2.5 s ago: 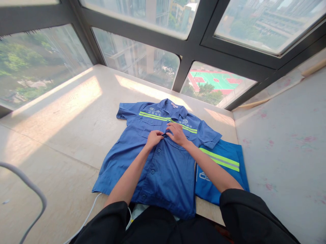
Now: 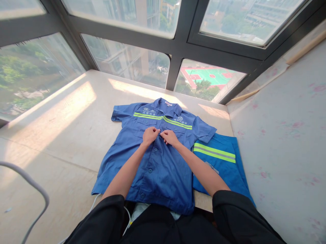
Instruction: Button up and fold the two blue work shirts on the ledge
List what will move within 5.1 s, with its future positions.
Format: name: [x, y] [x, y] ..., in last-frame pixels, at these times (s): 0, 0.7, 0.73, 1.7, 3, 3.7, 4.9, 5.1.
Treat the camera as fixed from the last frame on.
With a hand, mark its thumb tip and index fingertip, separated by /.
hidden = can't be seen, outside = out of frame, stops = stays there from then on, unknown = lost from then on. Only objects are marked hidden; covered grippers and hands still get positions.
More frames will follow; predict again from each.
blue short-sleeved button-up work shirt: [155, 152] [155, 153] [155, 153] [154, 153] [149, 153] [152, 156] [155, 144] [155, 143]
left hand: [159, 130]/[158, 133] [157, 131]/[156, 133] [156, 132]/[155, 131] [153, 149]/[147, 136] [97, 194]/[89, 190] [121, 150]/[120, 150] [157, 119]/[158, 119] [157, 120]/[157, 120]
right hand: [161, 134]/[161, 138] [161, 133]/[161, 136] [161, 133]/[161, 136] [165, 145]/[167, 134] [173, 141]/[178, 132] [175, 150]/[177, 139] [162, 118]/[159, 120] [160, 120]/[158, 121]

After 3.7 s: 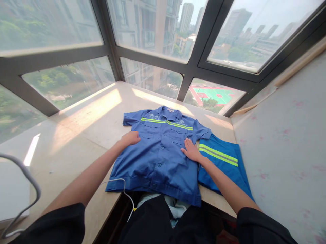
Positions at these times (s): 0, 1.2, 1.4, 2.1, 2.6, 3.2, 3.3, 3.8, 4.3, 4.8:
blue short-sleeved button-up work shirt: [162, 150] [165, 141] [165, 140] [165, 136] stops
left hand: [139, 140]/[138, 140] [168, 122]/[169, 122] [168, 122]/[168, 123] [169, 119]/[170, 120] [170, 120]/[171, 120] [170, 120]/[171, 120] [170, 120]/[171, 120] [171, 119]/[170, 121] [169, 123]/[171, 122] [168, 123]/[171, 122]
right hand: [181, 149]/[184, 141] [172, 121]/[170, 122] [171, 123]/[169, 123] [171, 120]/[170, 121] stops

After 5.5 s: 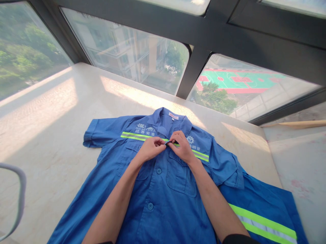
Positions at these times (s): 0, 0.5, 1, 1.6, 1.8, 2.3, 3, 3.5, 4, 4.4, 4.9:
left hand: [165, 147]/[166, 146] [166, 144]/[165, 145] [165, 144]/[163, 145] [162, 143]/[161, 144] [161, 142]/[160, 141] [162, 141]/[163, 141] stops
right hand: [169, 142]/[170, 142] [167, 147]/[167, 146] [168, 148]/[165, 150] [168, 148]/[166, 151] [167, 147]/[166, 146] [164, 146]/[165, 147] [164, 147]/[163, 149] [165, 150]/[163, 152] stops

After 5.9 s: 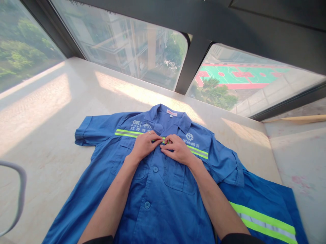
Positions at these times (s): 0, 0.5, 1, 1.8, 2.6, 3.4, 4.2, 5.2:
left hand: [161, 140]/[162, 140] [159, 147]/[161, 144] [159, 144]/[159, 144] [156, 141]/[159, 136] [162, 138]/[159, 127] [160, 136]/[159, 129] stops
right hand: [161, 150]/[161, 150] [162, 149]/[160, 149] [165, 146]/[161, 147] [163, 143]/[162, 142] [172, 136]/[175, 127] [178, 132]/[180, 125] [187, 129]/[184, 127] [179, 133]/[180, 126]

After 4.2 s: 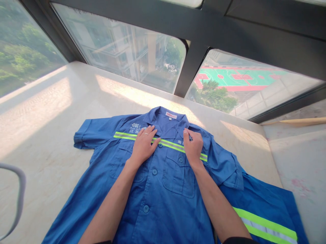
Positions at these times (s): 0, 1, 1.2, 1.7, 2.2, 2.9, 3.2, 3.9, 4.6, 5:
blue short-sleeved button-up work shirt: [151, 189] [151, 189] [151, 189] [151, 189] [151, 189] [152, 188] [152, 187] [152, 182] [143, 188] [139, 196]
left hand: [159, 138]/[158, 131] [159, 138]/[158, 131] [159, 138]/[157, 131] [159, 138]/[158, 130] [159, 138]/[158, 130] [159, 138]/[158, 131] [159, 138]/[158, 130] [158, 135]/[158, 130] [146, 137]/[144, 128] [169, 169]/[161, 151]
right hand: [186, 131]/[184, 129] [178, 135]/[180, 128] [178, 135]/[180, 128] [177, 135]/[181, 123] [177, 135]/[184, 125] [177, 134]/[182, 127] [177, 134]/[182, 126] [174, 134]/[180, 124] [187, 177]/[187, 158] [186, 174]/[186, 156]

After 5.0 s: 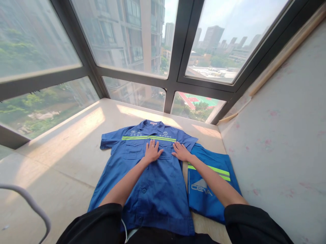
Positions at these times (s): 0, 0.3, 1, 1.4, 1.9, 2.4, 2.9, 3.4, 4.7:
right hand: [172, 153]/[173, 145] [172, 153]/[173, 145] [190, 138]/[195, 136] [196, 133]/[194, 133] [193, 135]/[195, 133] unknown

